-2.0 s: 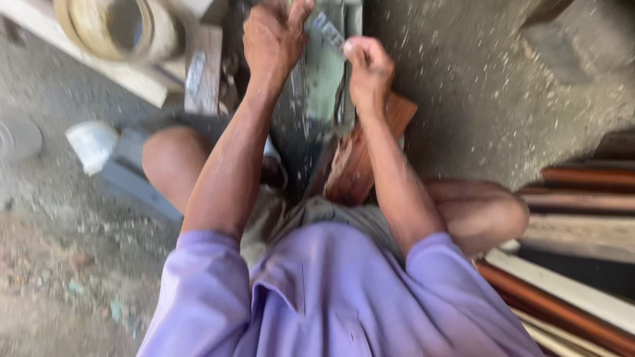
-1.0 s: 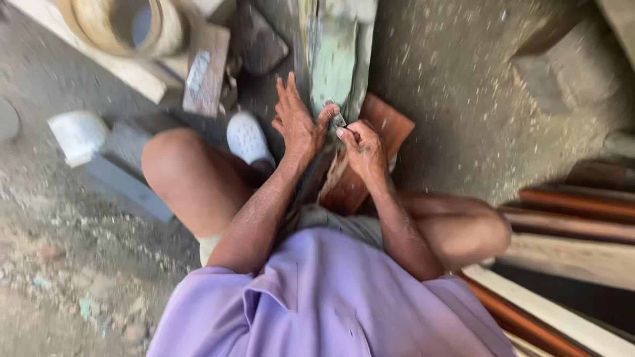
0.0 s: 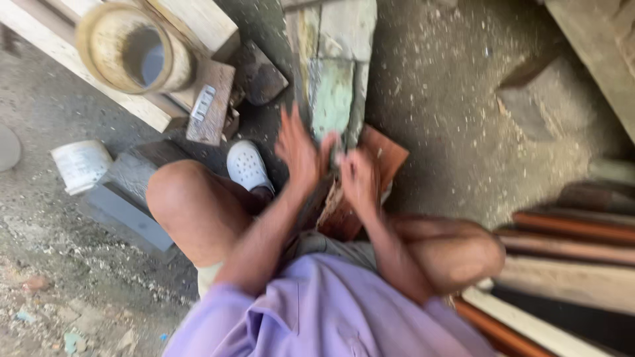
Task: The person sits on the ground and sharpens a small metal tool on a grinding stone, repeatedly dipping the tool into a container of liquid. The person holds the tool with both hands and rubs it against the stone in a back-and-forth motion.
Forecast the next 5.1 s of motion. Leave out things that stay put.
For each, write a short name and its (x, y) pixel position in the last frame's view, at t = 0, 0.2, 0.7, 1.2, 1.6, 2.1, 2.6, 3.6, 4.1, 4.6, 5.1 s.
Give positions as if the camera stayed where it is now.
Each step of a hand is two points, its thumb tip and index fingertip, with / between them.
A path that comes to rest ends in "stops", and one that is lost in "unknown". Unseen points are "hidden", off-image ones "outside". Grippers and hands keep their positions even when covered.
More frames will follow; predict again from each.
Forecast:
small slotted metal planer blade: (337, 150) (349, 97) (343, 102) (347, 181) (344, 160) (346, 91) (332, 123) (338, 144) (331, 157) (339, 111) (337, 149)
left hand: (338, 129)/(291, 98) (347, 93)/(299, 60) (344, 91)/(291, 59) (338, 187)/(338, 165) (326, 153)/(333, 162) (332, 114)/(317, 105) (324, 138)/(310, 129) (328, 125)/(319, 133) (322, 149)/(315, 143) (331, 95)/(301, 87) (338, 125)/(294, 99)
right hand: (340, 152)/(350, 163) (351, 117)/(357, 128) (346, 115)/(353, 122) (368, 186)/(360, 182) (355, 167)/(358, 160) (363, 108)/(360, 113) (353, 134)/(351, 136) (352, 148)/(350, 144) (345, 159)/(342, 159) (351, 122)/(353, 122) (341, 149)/(346, 156)

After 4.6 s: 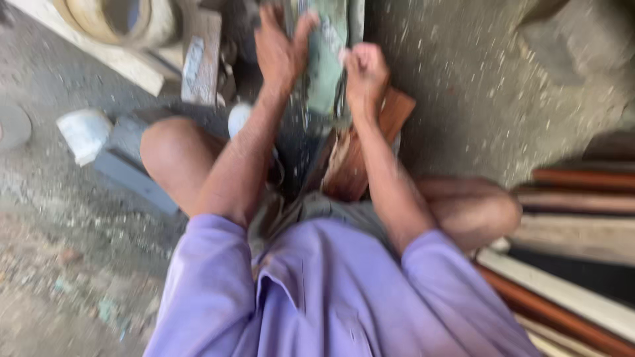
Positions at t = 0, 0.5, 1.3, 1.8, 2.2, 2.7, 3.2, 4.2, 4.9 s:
small slotted metal planer blade: (330, 37) (331, 84) (338, 105) (342, 82) (353, 92) (339, 114) (338, 85) (326, 58) (329, 81)
left hand: (319, 15)/(284, 9) (330, 55)/(277, 25) (340, 75)/(283, 47) (341, 60)/(276, 33) (355, 72)/(292, 36) (322, 110)/(324, 114) (320, 67)/(320, 78) (317, 63)/(310, 70) (316, 76)/(309, 76)
right hand: (346, 51)/(349, 51) (336, 85)/(342, 92) (340, 104)/(348, 115) (342, 92)/(351, 103) (355, 102)/(359, 105) (365, 122)/(354, 125) (350, 93)/(348, 89) (347, 64)/(346, 66) (344, 85)/(343, 89)

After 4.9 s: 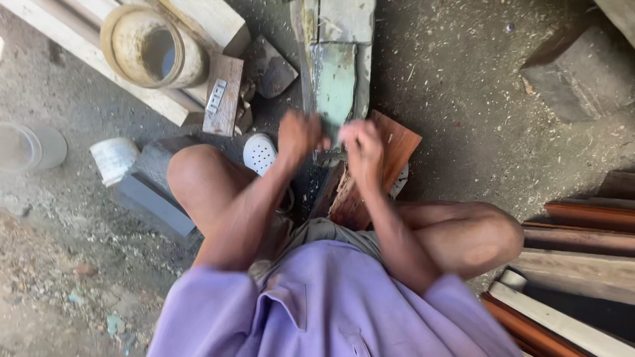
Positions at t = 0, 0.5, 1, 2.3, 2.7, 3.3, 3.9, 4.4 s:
small slotted metal planer blade: (330, 130) (284, 27) hidden hidden hidden hidden hidden hidden
left hand: (320, 125)/(313, 124) (266, 16)/(266, 30) outside/(3, 98) unknown
right hand: (344, 135)/(343, 137) (300, 38)/(295, 33) (123, 79)/(131, 78) (183, 97)/(187, 94) (218, 107)/(219, 99) (140, 58)/(149, 69) unknown

